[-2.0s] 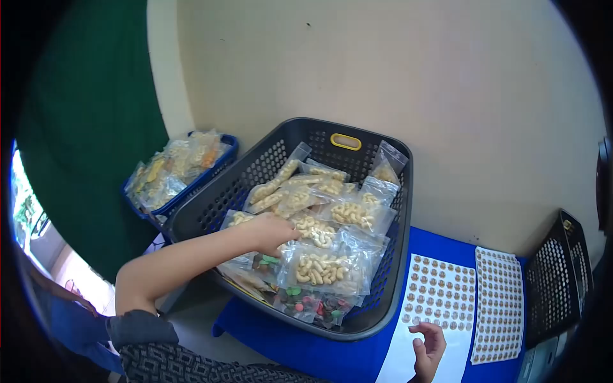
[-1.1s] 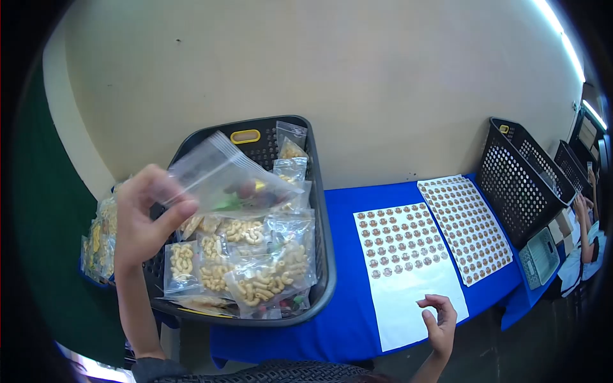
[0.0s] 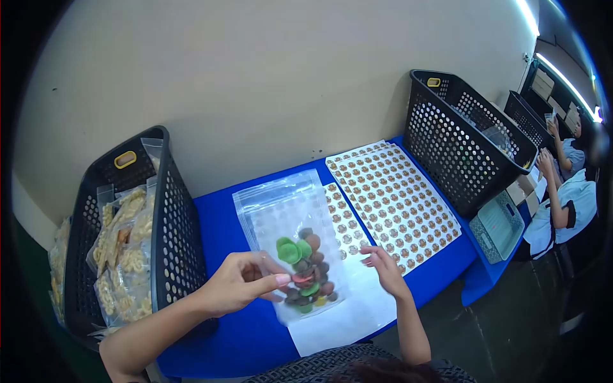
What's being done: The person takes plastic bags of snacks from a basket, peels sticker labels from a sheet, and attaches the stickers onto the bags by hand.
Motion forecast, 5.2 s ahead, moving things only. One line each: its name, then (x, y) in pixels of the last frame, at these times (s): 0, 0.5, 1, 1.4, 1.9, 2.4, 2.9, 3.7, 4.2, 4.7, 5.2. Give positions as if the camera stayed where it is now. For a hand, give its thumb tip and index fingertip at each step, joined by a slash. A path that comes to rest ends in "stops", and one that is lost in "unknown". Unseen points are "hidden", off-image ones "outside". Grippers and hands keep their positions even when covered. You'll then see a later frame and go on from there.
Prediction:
clear bag of multicolored snacks: (290, 247) (276, 229) (276, 228) (282, 236) (287, 245) (288, 247) (288, 247) (291, 251) (294, 256) (293, 258) (294, 267)
round brown sticker label: hidden hidden hidden hidden hidden (364, 247) (360, 263) (349, 280) (325, 279) (306, 276) (311, 280)
partly used sticker sheet: (347, 278) (347, 278) (347, 278) (347, 278) (347, 278) (340, 267) (339, 265) (316, 258) stops
left hand: (285, 277)/(286, 279) (272, 263)/(271, 265) (269, 254)/(269, 257) (275, 262)/(275, 264) (279, 271)/(277, 274) (279, 275)/(279, 276) (279, 274)/(278, 276) (283, 282)/(283, 280) (286, 286)/(285, 286) (287, 290)/(286, 289) (293, 304)/(288, 298)
right hand: (368, 259)/(365, 250) (364, 241)/(366, 240) (367, 238)/(367, 239) (367, 241)/(367, 242) (367, 238)/(366, 240) (368, 243)/(367, 243) (360, 262)/(358, 263) (365, 285)/(365, 282) (338, 274)/(355, 269) (318, 270)/(331, 263) (321, 272)/(331, 266)

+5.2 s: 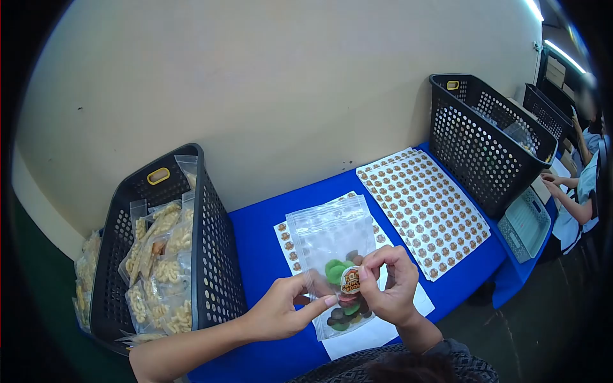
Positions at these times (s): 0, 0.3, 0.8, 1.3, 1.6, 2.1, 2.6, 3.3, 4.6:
clear bag of multicolored snacks: (335, 268) (338, 274) (331, 288) (332, 286) (343, 292) (364, 340) outside outside outside
round brown sticker label: (351, 280) (354, 282) (346, 297) (349, 297) (356, 306) (360, 356) outside outside outside
left hand: (335, 302)/(329, 298) (341, 310)/(335, 299) (341, 309)/(325, 312) (341, 309)/(341, 294) (343, 316)/(330, 319) (357, 368)/(354, 359) outside outside outside
right hand: (361, 271)/(370, 265) (358, 273)/(366, 268) (352, 291)/(360, 286) (371, 273)/(382, 260) (389, 306)/(359, 294) (365, 356)/(365, 353) outside outside outside

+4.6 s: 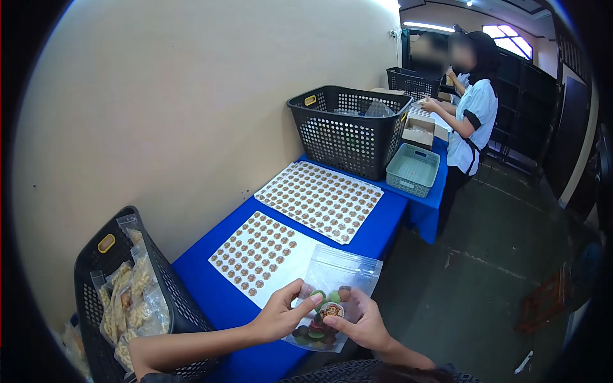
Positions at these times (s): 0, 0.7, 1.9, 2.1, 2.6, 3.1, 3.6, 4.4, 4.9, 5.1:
clear bag of multicolored snacks: (332, 299) (324, 331) (364, 291) (402, 276) (441, 244) (461, 212) (439, 195) (401, 174) (414, 152) (421, 146)
round brown sticker label: (331, 313) (323, 346) (362, 296) (402, 288) (441, 255) hidden hidden hidden hidden hidden
left hand: (317, 296)/(321, 297) (323, 308)/(318, 318) (347, 283)/(348, 283) (384, 262)/(384, 264) (432, 229)/(431, 230) (465, 220)/(459, 204) (431, 187)/(434, 192) (400, 179)/(398, 182) (411, 167)/(404, 167) (411, 165)/(404, 166)
right hand: (328, 316)/(331, 297) (333, 325)/(327, 313) (389, 281)/(383, 281) (420, 266)/(412, 263) (455, 235)/(449, 225) (473, 216)/(465, 205) (447, 183)/(445, 187) (409, 182)/(404, 178) (422, 159)/(420, 157) (427, 152)/(426, 150)

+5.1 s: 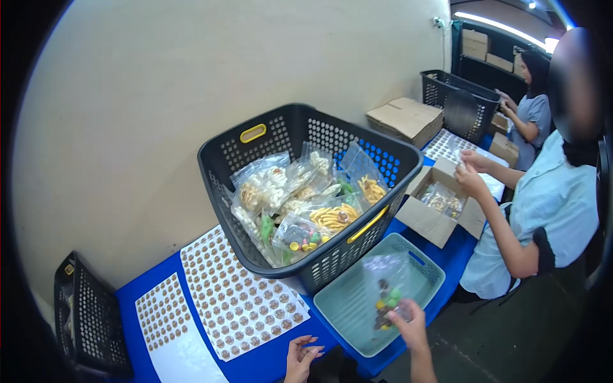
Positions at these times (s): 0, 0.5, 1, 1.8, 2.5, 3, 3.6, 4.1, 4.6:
left hand: (315, 349)/(310, 338) (282, 369)/(274, 360) outside unknown
right hand: (390, 315)/(396, 303) (386, 234)/(371, 182) (263, 359)/(258, 268) unknown

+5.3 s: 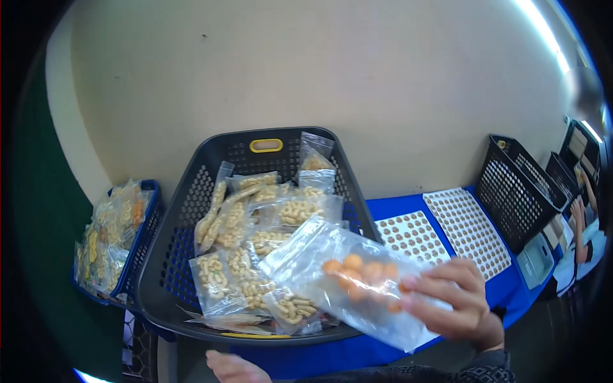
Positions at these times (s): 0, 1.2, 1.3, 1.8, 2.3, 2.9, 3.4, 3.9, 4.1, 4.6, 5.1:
clear bag of orange snack balls: (352, 283) (431, 281) (427, 281) (439, 263) (431, 280) (430, 291) (432, 291) (432, 292) (431, 291) (439, 296) (443, 301)
round brown sticker label: hidden (438, 260) (438, 260) (438, 259) (469, 258) (455, 292) (457, 291) (452, 294) (448, 298) (448, 303) (448, 305)
left hand: outside/(255, 374) (444, 297)/(424, 279) (440, 296)/(420, 281) (452, 278)/(433, 263) (446, 294)/(429, 280) (445, 309)/(433, 293) (444, 312)/(432, 294) (446, 313)/(434, 292) (441, 306)/(431, 294) (443, 305)/(436, 301) (443, 305)/(435, 303)
right hand: (410, 305)/(401, 300) (442, 281)/(443, 269) (437, 281)/(438, 270) (435, 276)/(437, 262) (468, 259)/(472, 253) (451, 307)/(457, 298) (453, 305)/(457, 296) (450, 306)/(451, 297) (453, 311)/(451, 301) (451, 307)/(451, 312) (452, 307)/(442, 309)

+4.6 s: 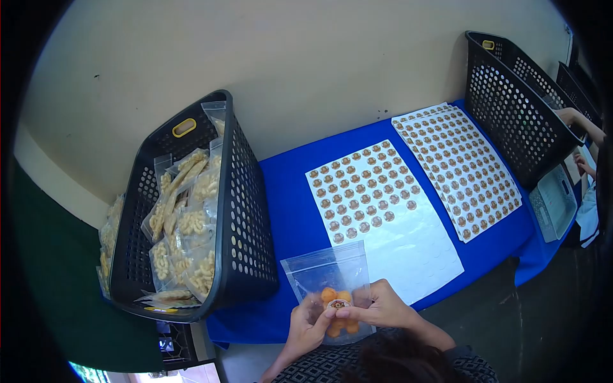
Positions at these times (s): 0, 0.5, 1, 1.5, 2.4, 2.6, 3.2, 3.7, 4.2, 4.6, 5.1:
clear bag of orange snack balls: (331, 291) (339, 299) (337, 296) (346, 325) (356, 378) outside outside outside (525, 378) (561, 314) (551, 262)
round brown sticker label: (338, 306) (340, 308) (341, 306) (344, 335) outside outside outside outside hidden (561, 320) (553, 270)
left hand: (333, 307)/(332, 296) (336, 306)/(334, 297) (336, 310)/(337, 303) (345, 330)/(337, 317) outside/(361, 359) outside/(375, 364) outside outside (535, 363)/(534, 363) (566, 302)/(564, 302) (556, 246)/(552, 245)
right hand: (339, 314)/(358, 315) (347, 313)/(336, 309) (344, 312)/(346, 299) (348, 340)/(352, 323) (358, 381)/(360, 371) outside/(375, 378) outside outside unknown

